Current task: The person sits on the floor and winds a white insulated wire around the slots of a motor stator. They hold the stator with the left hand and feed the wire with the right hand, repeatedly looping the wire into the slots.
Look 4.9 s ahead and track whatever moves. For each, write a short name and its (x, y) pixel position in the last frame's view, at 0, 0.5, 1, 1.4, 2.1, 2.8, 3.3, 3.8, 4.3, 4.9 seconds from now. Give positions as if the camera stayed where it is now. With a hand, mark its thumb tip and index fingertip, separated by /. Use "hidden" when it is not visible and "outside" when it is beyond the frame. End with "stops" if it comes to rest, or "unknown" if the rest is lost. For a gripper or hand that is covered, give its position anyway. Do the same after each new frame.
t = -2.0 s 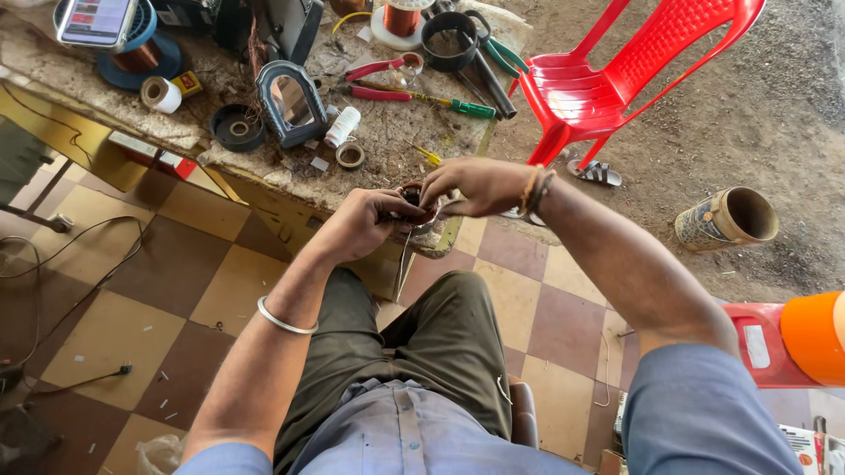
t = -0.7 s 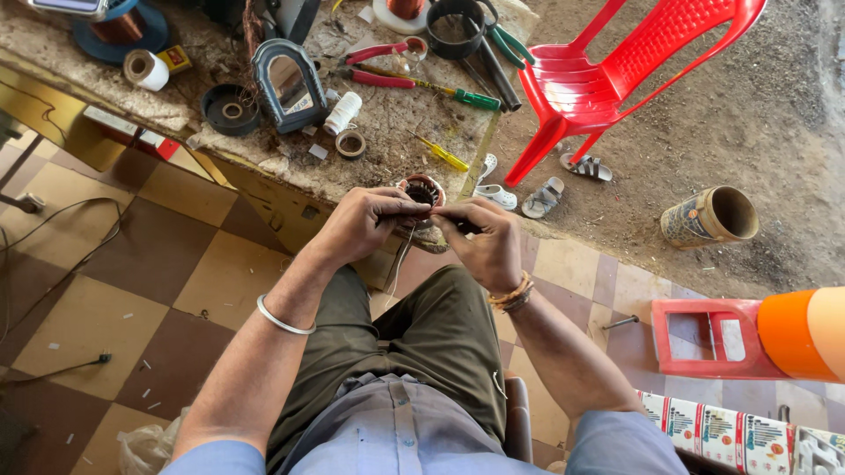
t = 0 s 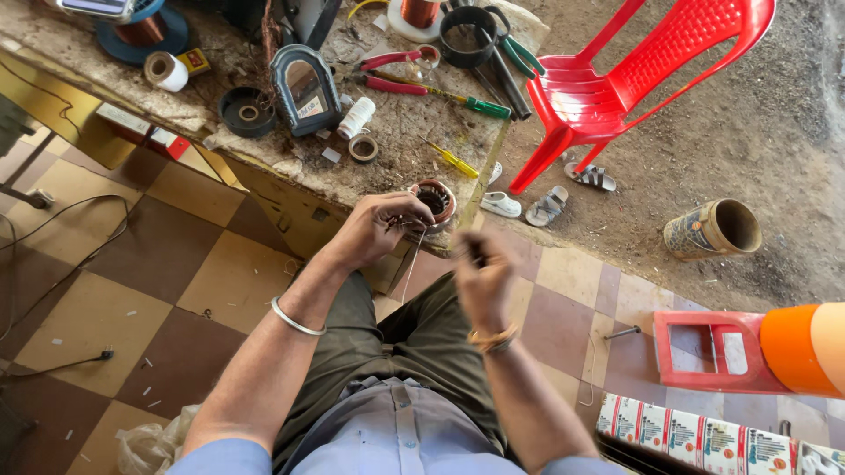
copper-wound motor stator: (432, 205) (449, 219) (423, 209) (415, 205) (412, 204) (415, 206) (414, 213) (406, 215) (396, 216) (397, 216)
white winding wire: (412, 264) (456, 312) (363, 321) (402, 254) (402, 246) (503, 322) (506, 345) (465, 340) (454, 343) (426, 285)
left hand: (417, 225)/(436, 215) (434, 238)/(447, 222) (410, 223)/(425, 201) (397, 223)/(409, 199) (401, 222)/(408, 201) (399, 229)/(411, 208) (401, 234)/(413, 217) (392, 230)/(395, 216) (392, 225)/(391, 210) (385, 232)/(384, 218)
right hand: (455, 234)/(454, 228) outside outside (435, 253)/(446, 238) (394, 252)/(410, 249) (608, 423)/(605, 411) (620, 451)/(624, 447) (590, 462)/(590, 463) outside/(600, 471) (549, 461)/(557, 461)

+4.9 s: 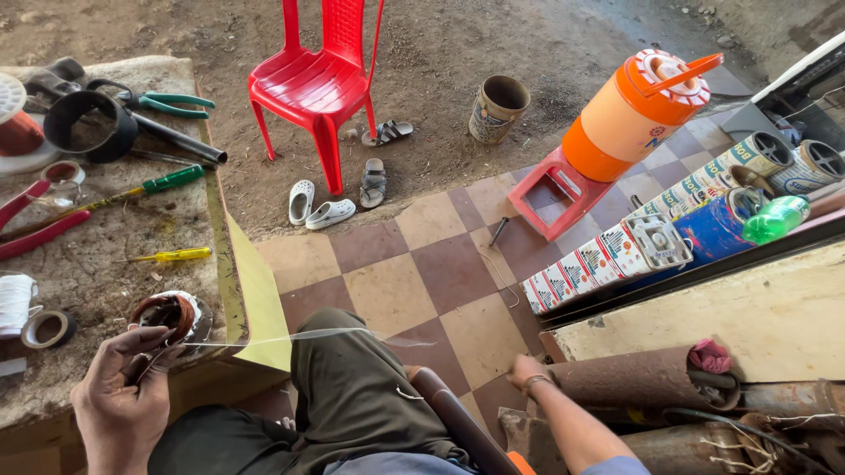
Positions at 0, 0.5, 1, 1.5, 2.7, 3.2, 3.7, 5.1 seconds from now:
copper-wound motor stator: (169, 323) (163, 311) (158, 311) (164, 312) (155, 311) (157, 314) (159, 314) (166, 312)
white winding wire: (297, 338) (225, 334) (345, 319) (374, 351) (244, 351) (273, 364) (273, 363) (255, 365)
left hand: (169, 347)/(156, 336) (172, 332)/(159, 316) (171, 335)/(157, 320) (174, 338)/(163, 320) (158, 350)/(151, 320) (163, 345)/(156, 322) (165, 345)/(149, 319) (169, 343)/(125, 296)
right hand: (497, 375)/(503, 369) (232, 376)/(226, 318) (436, 310)/(456, 314) (496, 387)/(504, 369) (250, 310)/(247, 303) (252, 309)/(246, 302) (233, 303)/(224, 294) (212, 330)/(211, 322)

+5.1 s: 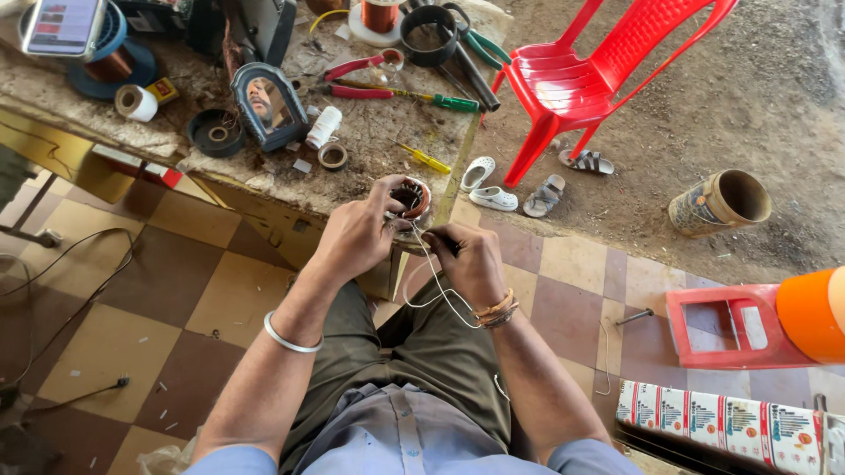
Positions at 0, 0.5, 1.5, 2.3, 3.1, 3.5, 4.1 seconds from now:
white winding wire: (436, 280) (427, 282) (405, 243) (410, 240) (407, 224) (461, 240) (524, 297)
left hand: (394, 223)/(398, 173) (399, 220)/(395, 162) (402, 222)/(388, 159) (392, 224)/(398, 172) (397, 225)/(396, 176) (395, 222)/(404, 197) (403, 224)/(409, 206)
right hand: (427, 234)/(429, 228) (419, 232)/(422, 227) (409, 189)/(397, 179) (406, 156)/(415, 148) (416, 159)/(415, 151) (581, 284)/(604, 280) (844, 456)/(830, 441)

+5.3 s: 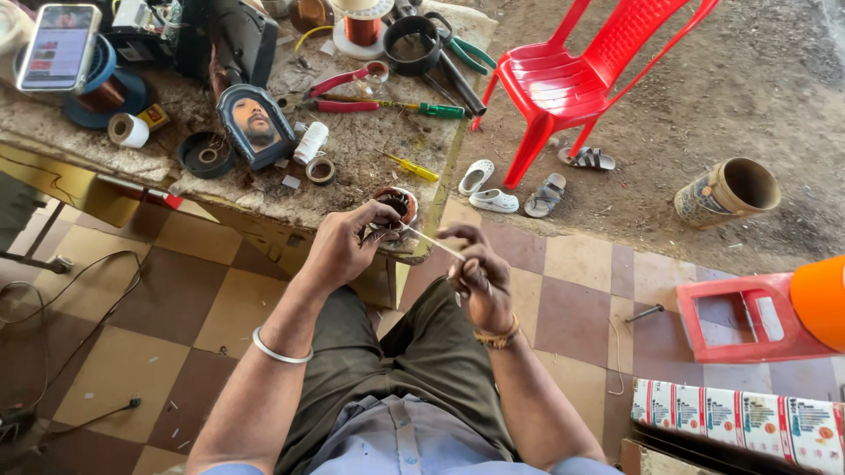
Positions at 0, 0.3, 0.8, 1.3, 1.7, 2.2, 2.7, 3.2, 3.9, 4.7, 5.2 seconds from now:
white winding wire: (433, 241) (401, 280) (404, 247) (428, 274) (416, 231) (404, 253) (399, 250) (417, 291) (447, 314) (392, 262) (393, 267)
left hand: (386, 235)/(396, 214) (386, 235)/(395, 214) (391, 232)/(395, 216) (386, 236)/(395, 220) (400, 242)/(395, 213) (364, 236)/(381, 215) (377, 233)/(379, 218) (374, 229)/(379, 223) stops
right hand: (474, 263)/(454, 270) (426, 235)/(418, 232) (403, 254)/(402, 265) (432, 229)/(445, 240) (429, 230)/(441, 242) (402, 250)/(410, 256) (403, 274)/(414, 256) (418, 376)/(407, 359) (496, 346)/(492, 324) (403, 249)/(404, 240) (400, 249)/(395, 237)

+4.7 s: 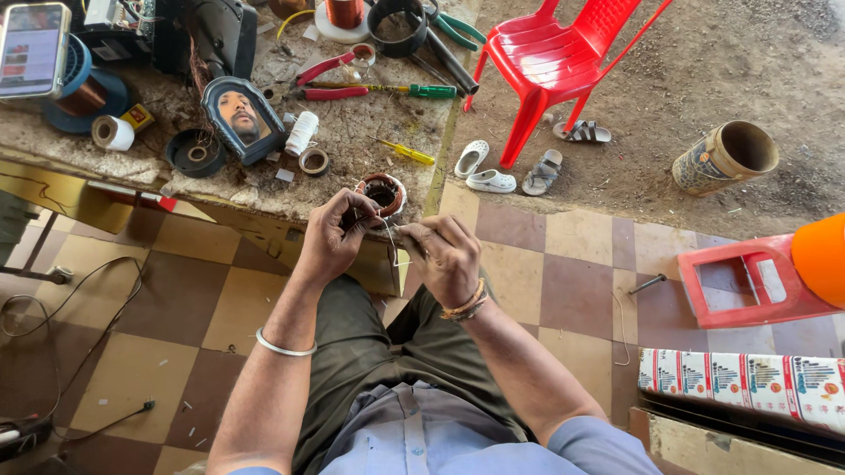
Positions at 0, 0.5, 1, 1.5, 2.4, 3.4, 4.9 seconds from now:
white winding wire: (393, 247) (395, 253) (387, 253) (391, 256) (378, 252) (385, 248) (380, 231)
left hand: (374, 216)/(372, 211) (369, 220)/(372, 210) (369, 217)/(370, 209) (366, 218)/(370, 207) (364, 223)/(369, 204) (373, 214)/(359, 186) (372, 216)/(364, 184)
right hand: (403, 234)/(404, 224) (401, 233)/(394, 222) (403, 234)/(391, 220) (391, 223)/(396, 205) (389, 230)/(391, 220) (388, 244)/(392, 227) (377, 178)/(378, 172)

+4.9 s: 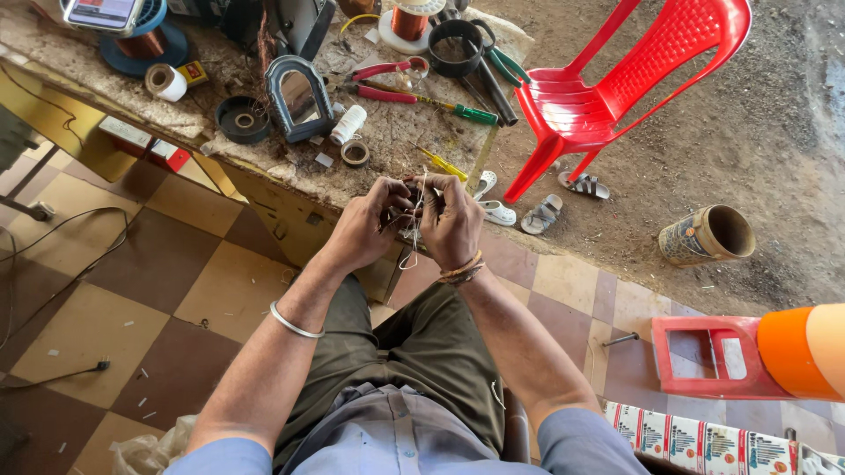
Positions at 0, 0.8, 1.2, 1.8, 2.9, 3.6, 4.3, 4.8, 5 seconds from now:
white winding wire: (415, 235) (417, 230) (495, 260) (502, 282) (437, 266) (427, 238) (423, 233) (441, 239) (435, 219)
left hand: (408, 219)/(409, 188) (410, 219)/(409, 190) (410, 217)/(415, 193) (411, 218)/(423, 202) (409, 219)/(420, 205) (419, 218)/(416, 205) (418, 216)/(415, 207) (420, 217)/(418, 201) (419, 229)/(417, 198)
right hand: (423, 185)/(427, 180) (463, 146)/(462, 148) (672, 285)/(683, 285) (611, 314)/(613, 314) (476, 230)/(462, 235) (426, 226)/(422, 227) (423, 236)/(426, 234) (442, 222)/(449, 218) (438, 224)/(445, 221)

